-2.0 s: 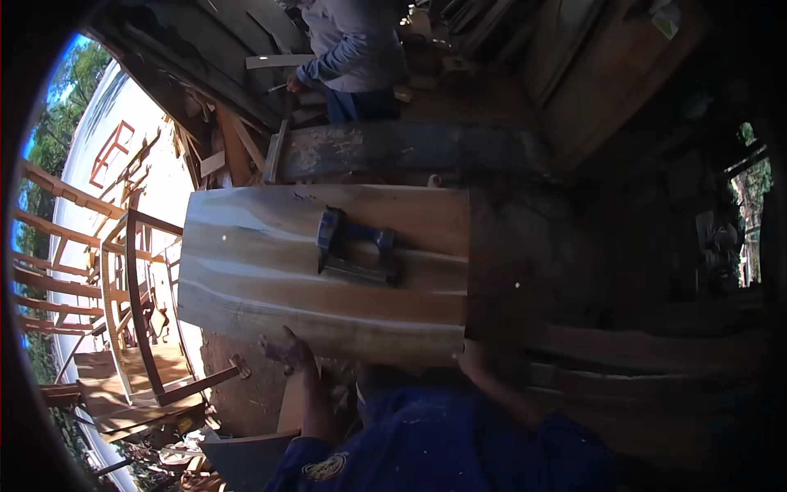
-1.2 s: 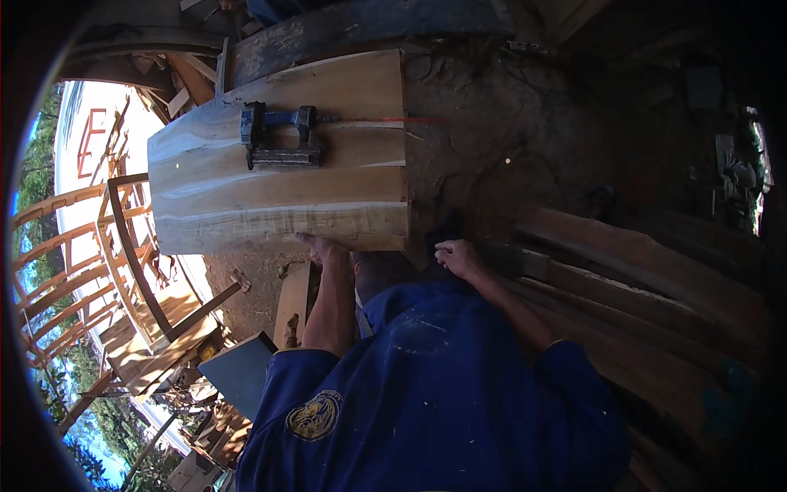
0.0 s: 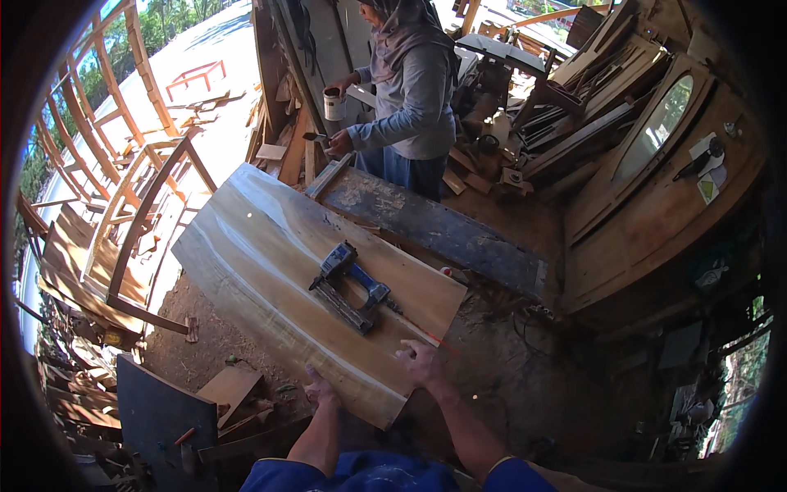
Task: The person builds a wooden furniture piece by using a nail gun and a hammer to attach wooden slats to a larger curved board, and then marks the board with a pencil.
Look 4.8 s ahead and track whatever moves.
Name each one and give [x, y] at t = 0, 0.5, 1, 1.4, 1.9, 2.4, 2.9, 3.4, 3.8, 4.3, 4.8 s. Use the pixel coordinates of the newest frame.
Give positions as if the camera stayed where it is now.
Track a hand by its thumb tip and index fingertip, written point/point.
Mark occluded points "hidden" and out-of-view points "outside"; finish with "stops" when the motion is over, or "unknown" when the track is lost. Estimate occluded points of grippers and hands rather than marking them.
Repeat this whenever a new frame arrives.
blue pneumatic nail gun: [349, 285] [353, 284] [372, 283] [440, 389] [439, 428] [438, 426] [432, 427] [428, 421] [423, 425] [440, 426] [469, 394]
large striped wooden board: [312, 289] [302, 296] [318, 312] [336, 321] [348, 326] [350, 327] [351, 328] [350, 326] [353, 327] [321, 303] [328, 305]
left hand: [312, 364]/[319, 377] [316, 366]/[313, 386] [315, 362]/[316, 381] [317, 360]/[318, 379] [321, 356]/[323, 375] [320, 356]/[322, 376] [320, 357]/[321, 377] [320, 357]/[322, 376] [320, 357]/[323, 377] [317, 358]/[313, 378] [340, 404]/[328, 413]
right hand: [399, 355]/[405, 344] [360, 282]/[370, 265] [367, 291]/[369, 286] [424, 408]/[428, 405] [426, 446]/[429, 439] [428, 445]/[431, 441] [424, 446]/[427, 441] [418, 442]/[422, 439] [411, 446]/[414, 441] [440, 446]/[445, 424] [486, 406]/[485, 391]

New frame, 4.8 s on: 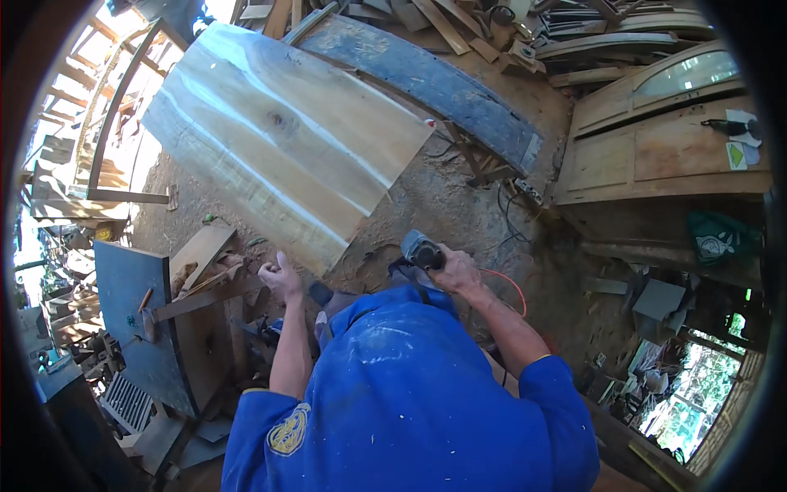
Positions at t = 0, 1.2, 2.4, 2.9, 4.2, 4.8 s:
blue pneumatic nail gun: [423, 252] [478, 223] [478, 191] [492, 147] [486, 126] [486, 126]
large striped wooden board: [278, 141] [280, 128] [308, 109] [318, 104] [274, 143] [274, 141]
left hand: [282, 249]/[273, 261] [420, 125]/[408, 129] [409, 116]/[396, 124] [410, 115]/[401, 121] [319, 270]/[324, 272] [324, 258]/[326, 263]
right hand: [432, 268]/[435, 249] [475, 247]/[487, 235] [479, 208]/[482, 199] [493, 164]/[503, 146] [425, 126]/[425, 115] [425, 122]/[424, 111]

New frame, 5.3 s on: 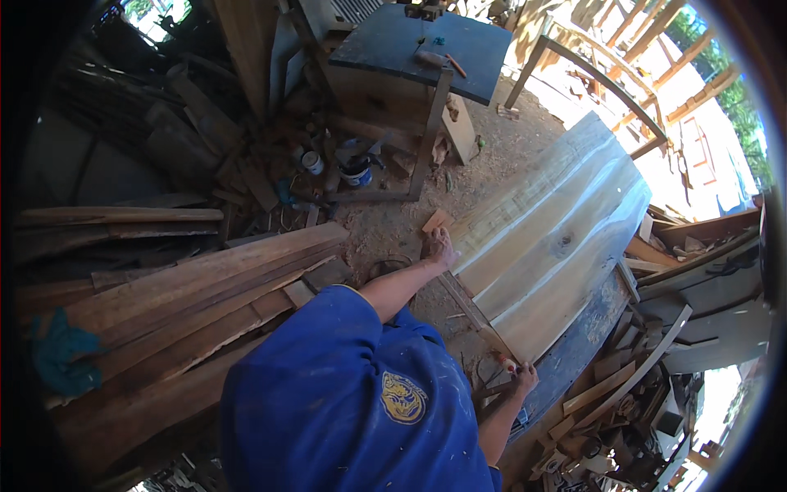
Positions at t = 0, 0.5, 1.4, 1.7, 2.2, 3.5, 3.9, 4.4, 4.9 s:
claw hammer: hidden hidden hidden [362, 172] [480, 245] [531, 395] [532, 434] [481, 426] [469, 422]
large striped wooden board: [550, 236] [548, 234] hidden hidden [580, 208] [550, 231] [550, 230] [565, 241] [565, 240]
left hand: [463, 256]/[447, 233] [455, 249]/[452, 240] [373, 248]/[380, 256] [361, 213]/[346, 203] [460, 260]/[469, 236] [443, 233]/[422, 224] [444, 234]/[424, 219] [511, 364]/[521, 359] [514, 367]/[519, 361]
right hand: [528, 363]/[526, 364] [536, 320]/[552, 312] [385, 170]/[381, 164] [374, 177]/[380, 178] [466, 265]/[467, 239] [532, 391]/[525, 394] [540, 423]/[535, 425] [481, 417]/[482, 419] [467, 419]/[467, 422]

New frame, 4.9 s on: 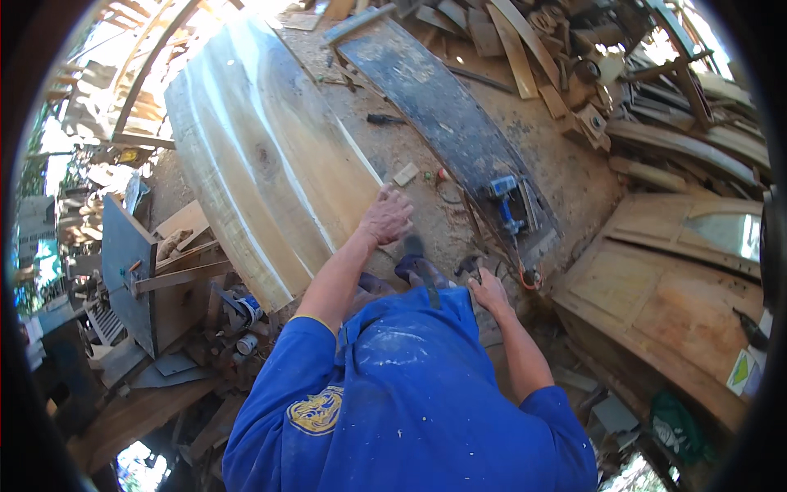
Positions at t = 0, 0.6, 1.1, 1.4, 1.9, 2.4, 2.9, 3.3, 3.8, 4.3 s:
claw hammer: [477, 278] [475, 224] [328, 174] stops
large striped wooden board: [261, 162] [256, 167] [269, 174] [270, 167] [269, 171] [265, 167] [266, 151] [278, 148] [275, 146] [272, 154]
left hand: [412, 224]/[408, 214] [404, 234]/[392, 207] [278, 300]/[277, 301] [285, 290]/[288, 291] [280, 297]/[285, 295] [307, 258]/[283, 249] [394, 204]/[390, 182] [374, 197]/[368, 173] [379, 199]/[372, 177] [408, 200]/[385, 195]
right hand: [473, 281]/[481, 274] [469, 235]/[469, 208] [335, 165]/[328, 152] [412, 164]/[416, 154] [423, 204]/[421, 203] [419, 214]/[423, 209] [399, 228]/[411, 222] [391, 237]/[399, 231] [397, 238]/[401, 235] [398, 236]/[403, 232]

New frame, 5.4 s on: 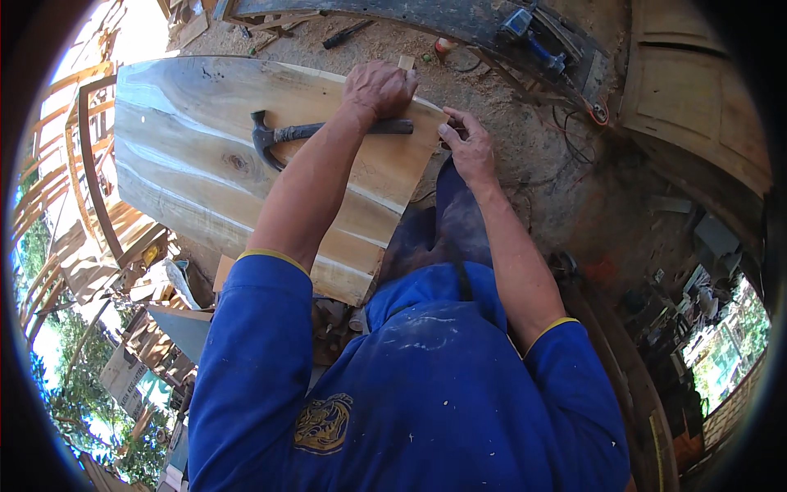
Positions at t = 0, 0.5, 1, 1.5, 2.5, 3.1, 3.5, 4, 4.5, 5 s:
claw hammer: [314, 130] [314, 130] [314, 130] [314, 130] [314, 130] [310, 133] [241, 264] [313, 340] [314, 357] [308, 255]
large striped wooden board: [258, 166] [259, 166] [259, 166] [260, 167] [275, 167] [265, 178] [264, 219] [275, 245] [274, 258] [233, 214]
left hand: [417, 74]/[400, 85] [415, 74]/[396, 87] [410, 74]/[393, 87] [417, 75]/[400, 87] [366, 289]/[367, 284] [369, 265]/[368, 265] [359, 264]/[370, 245] [357, 264]/[364, 252] [358, 274]/[363, 265] [366, 273]/[365, 278]
right hand: [442, 126]/[446, 111] [433, 143]/[444, 124] [420, 154]/[444, 126] [437, 120]/[449, 114] [456, 83]/[468, 84] [340, 113]/[321, 92] [236, 241]/[233, 223] [308, 322]/[312, 314] [309, 338]/[308, 332] [323, 225]/[327, 209]

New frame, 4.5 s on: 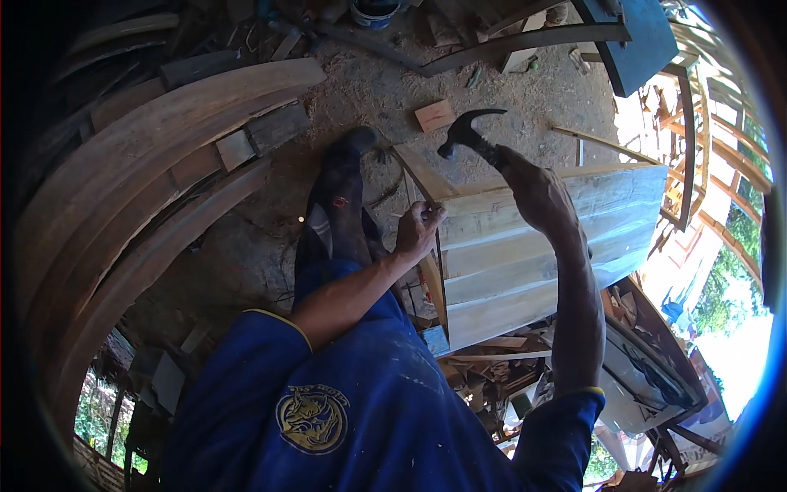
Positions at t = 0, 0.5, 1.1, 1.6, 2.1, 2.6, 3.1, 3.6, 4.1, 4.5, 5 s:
claw hammer: [507, 165] [520, 305] [494, 321] [481, 293] [472, 294] stops
large striped wooden board: [544, 248] [571, 242] [573, 235] [572, 230] [562, 234] [565, 234] [560, 241] [558, 276] [555, 298] [552, 302] [545, 316]
left hand: [446, 210]/[438, 205] [434, 206]/[429, 192] [433, 215]/[428, 199] [428, 214]/[439, 192] [422, 193]/[432, 178] [421, 173]/[425, 158] [508, 271]/[529, 265] [460, 329]/[463, 319] [460, 331]/[464, 321] stops
right hand: [509, 168]/[504, 150] [507, 296]/[503, 295] [477, 320]/[476, 320] [470, 295]/[472, 294] [433, 324]/[434, 332] [438, 311]/[436, 315] [441, 316]/[438, 322] [443, 316]/[440, 319] [447, 323]/[442, 323] [443, 324]/[440, 322] [459, 297]/[461, 297]

